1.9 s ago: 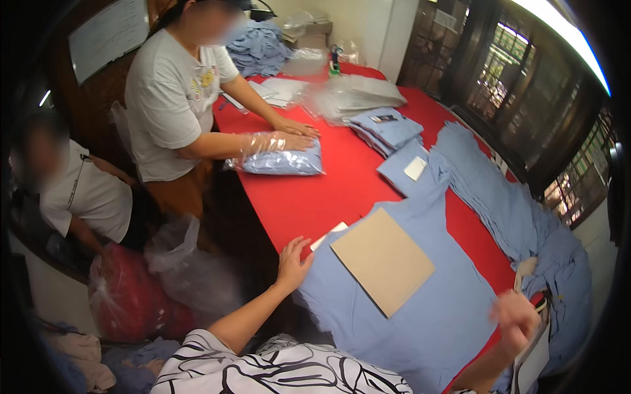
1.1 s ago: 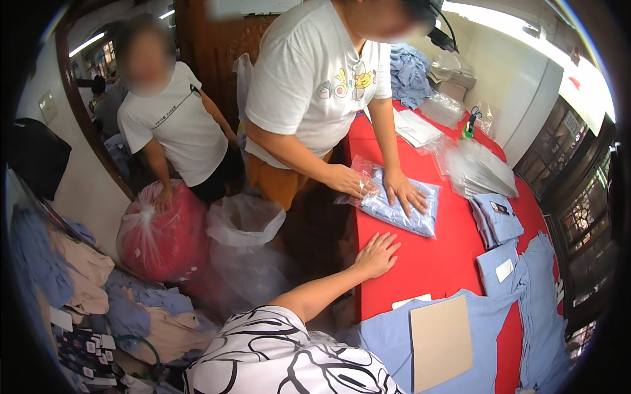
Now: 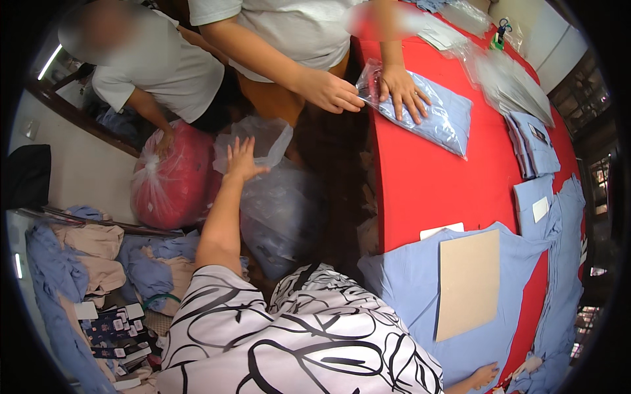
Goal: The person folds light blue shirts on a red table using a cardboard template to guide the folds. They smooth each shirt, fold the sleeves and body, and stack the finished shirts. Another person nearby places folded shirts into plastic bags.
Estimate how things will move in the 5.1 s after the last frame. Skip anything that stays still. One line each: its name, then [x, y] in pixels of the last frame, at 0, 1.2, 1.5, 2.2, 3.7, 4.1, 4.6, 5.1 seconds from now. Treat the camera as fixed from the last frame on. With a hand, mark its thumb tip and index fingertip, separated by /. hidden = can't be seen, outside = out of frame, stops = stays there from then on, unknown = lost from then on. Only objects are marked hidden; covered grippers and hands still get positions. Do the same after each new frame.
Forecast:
large translucent plastic bag: [268, 192] [298, 185] [282, 201] [247, 203] [249, 221] stops
left hand: [263, 166]/[252, 136] [299, 202]/[307, 182] [275, 245]/[275, 242] [189, 238]/[186, 236] outside outside [188, 293]/[168, 273] [327, 237]/[328, 209]
right hand: [498, 362]/[500, 369] [495, 360]/[498, 367] [496, 356]/[500, 363] [502, 360]/[504, 367] [516, 273]/[516, 269] [509, 267]/[510, 263] [504, 274]/[507, 270] [501, 271]/[506, 268]

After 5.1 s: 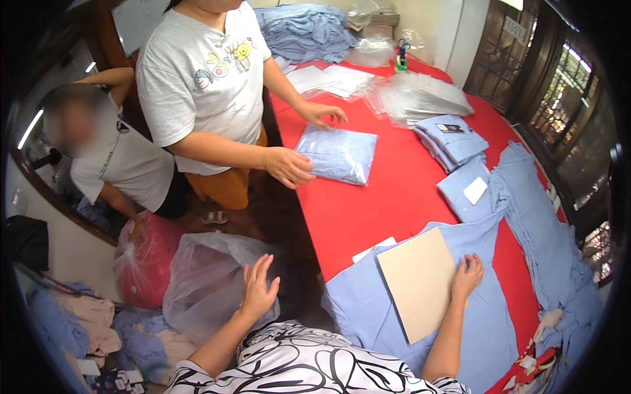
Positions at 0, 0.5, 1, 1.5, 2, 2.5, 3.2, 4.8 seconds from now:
left hand: [278, 281]/[271, 257] [355, 218]/[360, 206] [388, 222]/[393, 208] [393, 210]/[395, 202] [393, 209]/[397, 200] [396, 212]/[400, 203] [396, 212]/[401, 204] [304, 61]/[285, 41]
right hand: [464, 262]/[468, 258] [473, 263]/[479, 260] [482, 357]/[491, 362] [483, 360]/[492, 365] unknown

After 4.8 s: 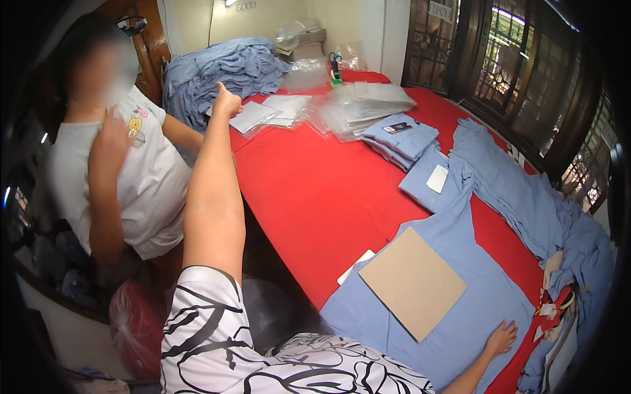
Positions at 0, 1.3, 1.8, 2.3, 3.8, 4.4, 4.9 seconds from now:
left hand: [237, 101]/[215, 84] [339, 214]/[331, 199] [333, 211]/[326, 198] [323, 206]/[318, 195] [317, 207]/[312, 196] [328, 211]/[322, 199] [366, 245]/[362, 234]

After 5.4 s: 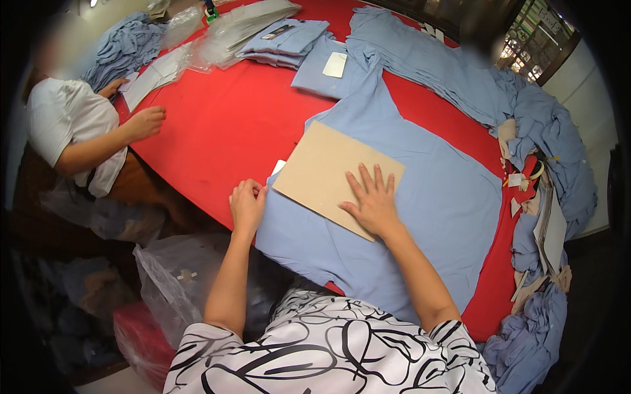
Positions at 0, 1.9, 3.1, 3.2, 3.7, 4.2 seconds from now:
light blue shirt: [385, 207] [378, 222] [384, 216] [394, 220] [391, 216] [384, 237]
left hand: [267, 190]/[259, 191] [329, 187]/[325, 158] [334, 183]/[322, 151] [337, 184]/[326, 152] [330, 184]/[324, 153] [311, 172]/[312, 146]
right hand: [347, 203]/[356, 172] [438, 130]/[440, 122] [480, 179]/[483, 176] [515, 172]/[521, 172] [383, 87]/[390, 87] [335, 166]/[337, 156]

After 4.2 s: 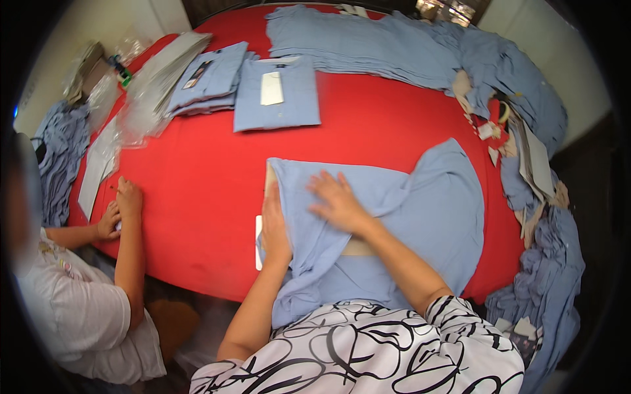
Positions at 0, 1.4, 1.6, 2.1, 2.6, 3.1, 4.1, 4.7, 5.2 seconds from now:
light blue shirt: [380, 231] [403, 237] [389, 236] [387, 233] [380, 231] [381, 235] [388, 212] [384, 203] [377, 201]
left hand: [290, 213]/[279, 188] [267, 208]/[274, 196] [271, 208]/[279, 194] [274, 207]/[279, 193] [285, 224]/[292, 209] [297, 231]/[283, 220] [281, 201]/[274, 198] [254, 183]/[251, 182] [268, 190]/[264, 180]
right hand: [313, 202]/[309, 190] [479, 259]/[483, 258] [483, 222]/[487, 214] [458, 191]/[469, 172] [307, 292]/[292, 284] [409, 256]/[408, 254] [443, 283]/[449, 273] [479, 193]/[481, 191] [456, 206]/[465, 194]

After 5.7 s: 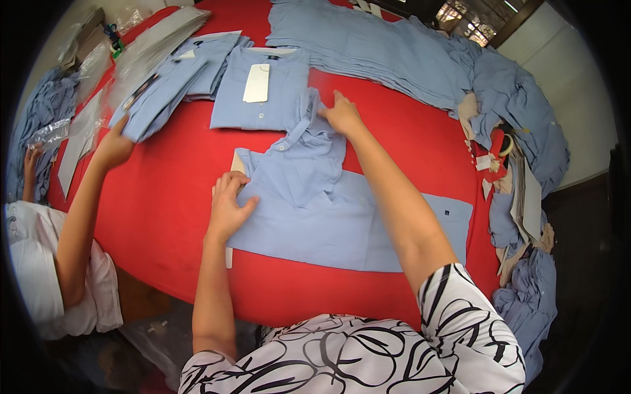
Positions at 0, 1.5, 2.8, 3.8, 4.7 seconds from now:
light blue shirt: [340, 212] [346, 219] [355, 220] [360, 222] [337, 218]
left hand: [256, 199]/[248, 183] [247, 187]/[247, 183] [365, 235]/[368, 210] [366, 235]/[370, 213] [361, 253]/[362, 246]
right hand: [326, 108]/[330, 96] [350, 237]/[342, 225] [453, 239]/[461, 243] [460, 245]/[463, 229] [414, 241]/[420, 239]

